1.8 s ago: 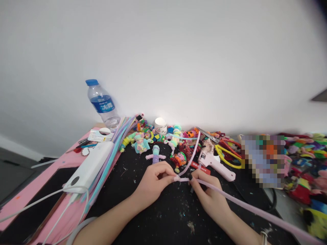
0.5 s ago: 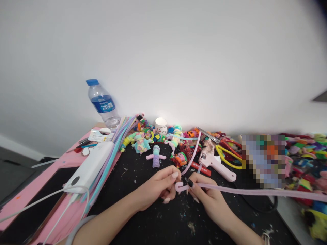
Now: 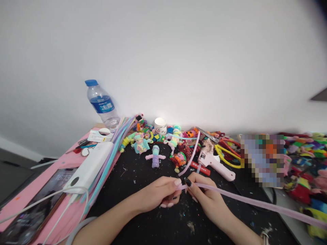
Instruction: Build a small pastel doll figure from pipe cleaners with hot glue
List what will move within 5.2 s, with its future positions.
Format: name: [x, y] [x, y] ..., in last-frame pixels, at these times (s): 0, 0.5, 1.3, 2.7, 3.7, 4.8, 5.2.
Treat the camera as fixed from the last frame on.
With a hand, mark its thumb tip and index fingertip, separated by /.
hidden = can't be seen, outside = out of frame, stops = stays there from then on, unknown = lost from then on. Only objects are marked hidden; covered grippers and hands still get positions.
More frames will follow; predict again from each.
long pale pink pipe cleaner: [240, 198] [232, 206] [220, 205] [241, 192] [230, 168] [238, 180] [239, 198]
left hand: [181, 179]/[176, 198] [183, 181]/[176, 196] [178, 177]/[179, 184] [184, 197]/[180, 191] [184, 198]/[178, 198] [180, 192]/[183, 193] [182, 182]/[181, 175]
right hand: [187, 182]/[190, 195] [188, 184]/[183, 187] [186, 180]/[182, 187] [184, 182]/[190, 193] [183, 185]/[191, 196] [185, 183]/[194, 195] [188, 179]/[193, 194]

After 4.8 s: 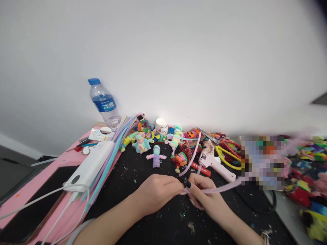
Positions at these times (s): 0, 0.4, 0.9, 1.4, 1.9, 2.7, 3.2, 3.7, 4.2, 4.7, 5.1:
long pale pink pipe cleaner: [239, 181] [240, 199] [215, 206] [218, 207] [239, 209] [182, 207] [188, 204] [185, 203] [179, 203] [178, 203] [173, 202]
pale pink hot glue gun: [213, 161] [213, 161] [213, 161] [213, 161] [213, 161] [210, 159] [212, 158] [220, 159] [210, 172] [210, 172] [208, 173]
left hand: [181, 193]/[184, 193] [183, 182]/[182, 176] [180, 177]/[180, 176] [178, 175]/[179, 179] [181, 179]/[183, 180] [169, 159]/[174, 156] [170, 161]/[172, 160] [172, 164]/[172, 165] [174, 165]/[173, 167] stops
right hand: [187, 183]/[195, 195] [189, 179]/[194, 194] [189, 180]/[186, 186] [189, 180]/[187, 188] [189, 182]/[192, 198] [212, 165]/[217, 150] [219, 169]/[217, 156] [211, 164]/[210, 160] [201, 177]/[197, 173] [200, 178]/[197, 174] [199, 180]/[195, 174]

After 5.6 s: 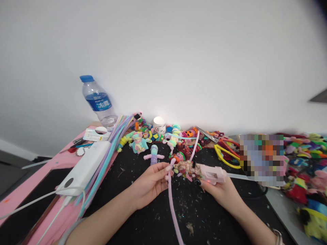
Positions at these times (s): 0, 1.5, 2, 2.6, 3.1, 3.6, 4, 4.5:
long pale pink pipe cleaner: [172, 206] [172, 206] [174, 206] [183, 204] [223, 210] [217, 210] [214, 211] [234, 210]
pale pink hot glue gun: [206, 174] [214, 161] [204, 154] stops
left hand: [171, 168]/[171, 169] [172, 169]/[171, 170] [171, 167]/[171, 170] [175, 170]/[178, 172] [179, 176]/[180, 178] [179, 174]/[182, 177] [178, 173]/[180, 179] [181, 179]/[181, 183]
right hand: [198, 179]/[193, 173] [208, 165]/[206, 157] [207, 165]/[209, 149] [180, 202]/[185, 192] [192, 188]/[191, 198] [193, 186]/[186, 191] [192, 188]/[184, 190] [191, 187]/[191, 195]

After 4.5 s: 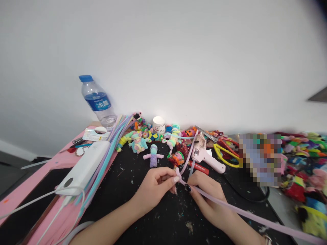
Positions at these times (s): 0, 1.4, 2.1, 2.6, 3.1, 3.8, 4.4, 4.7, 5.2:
long pale pink pipe cleaner: [232, 208] [219, 171] [219, 170] [242, 186] [242, 192] [240, 200] [230, 206] [226, 207] [221, 207]
left hand: [180, 178]/[181, 182] [187, 216]/[185, 220] [188, 192]/[186, 199] [186, 189]/[185, 197] [184, 185]/[186, 191] [175, 177]/[181, 180] [176, 178]/[182, 182] stops
right hand: [191, 186]/[191, 193] [187, 194]/[190, 211] [189, 178]/[191, 193] [190, 180]/[188, 190] [189, 181]/[188, 190] [188, 180]/[181, 181] [188, 182]/[180, 180] stops

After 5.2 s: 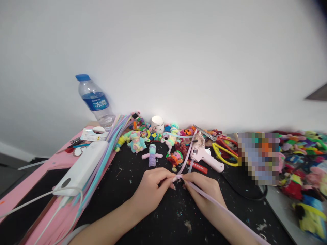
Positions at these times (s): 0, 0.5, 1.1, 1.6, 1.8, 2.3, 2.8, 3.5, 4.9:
long pale pink pipe cleaner: [219, 206] [212, 206] [213, 207] [213, 206] [218, 204] [230, 201] [233, 188] [232, 187] [224, 168]
left hand: [174, 177]/[179, 183] [175, 179]/[180, 183] [174, 179]/[180, 183] [174, 179]/[180, 183] [174, 176]/[180, 179] [173, 176]/[181, 180] [179, 179]/[184, 183] [184, 189]/[184, 195] [181, 181]/[181, 183]
right hand: [186, 181]/[178, 180] [185, 181]/[180, 182] [186, 180]/[179, 182] [186, 181]/[179, 181] [187, 180]/[180, 177] [190, 177]/[186, 180] [189, 176]/[188, 184] [187, 181]/[189, 190] [189, 177]/[193, 181]

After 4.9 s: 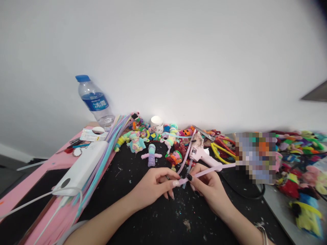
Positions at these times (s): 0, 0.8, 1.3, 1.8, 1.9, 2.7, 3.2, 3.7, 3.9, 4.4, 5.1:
long pale pink pipe cleaner: [222, 167] [230, 180] [226, 201] [217, 202] [218, 203] [222, 204] [238, 189] [238, 193] [239, 192] [230, 169] [226, 166]
left hand: [180, 181]/[180, 182] [182, 186]/[182, 189] [180, 182]/[180, 186] [179, 181]/[180, 175] [179, 182]/[180, 177] [181, 190]/[178, 191] [180, 184]/[184, 183] [180, 182]/[182, 184] [182, 187]/[182, 189] [185, 190]/[185, 194] [184, 190]/[183, 199]
right hand: [188, 176]/[192, 180] [186, 178]/[190, 188] [184, 182]/[187, 191] [187, 179]/[187, 188] [186, 180]/[186, 189] [183, 187]/[188, 199] [185, 180]/[187, 191] [182, 186]/[186, 197] [182, 187]/[188, 199] [185, 182]/[188, 195] [183, 183]/[186, 198]

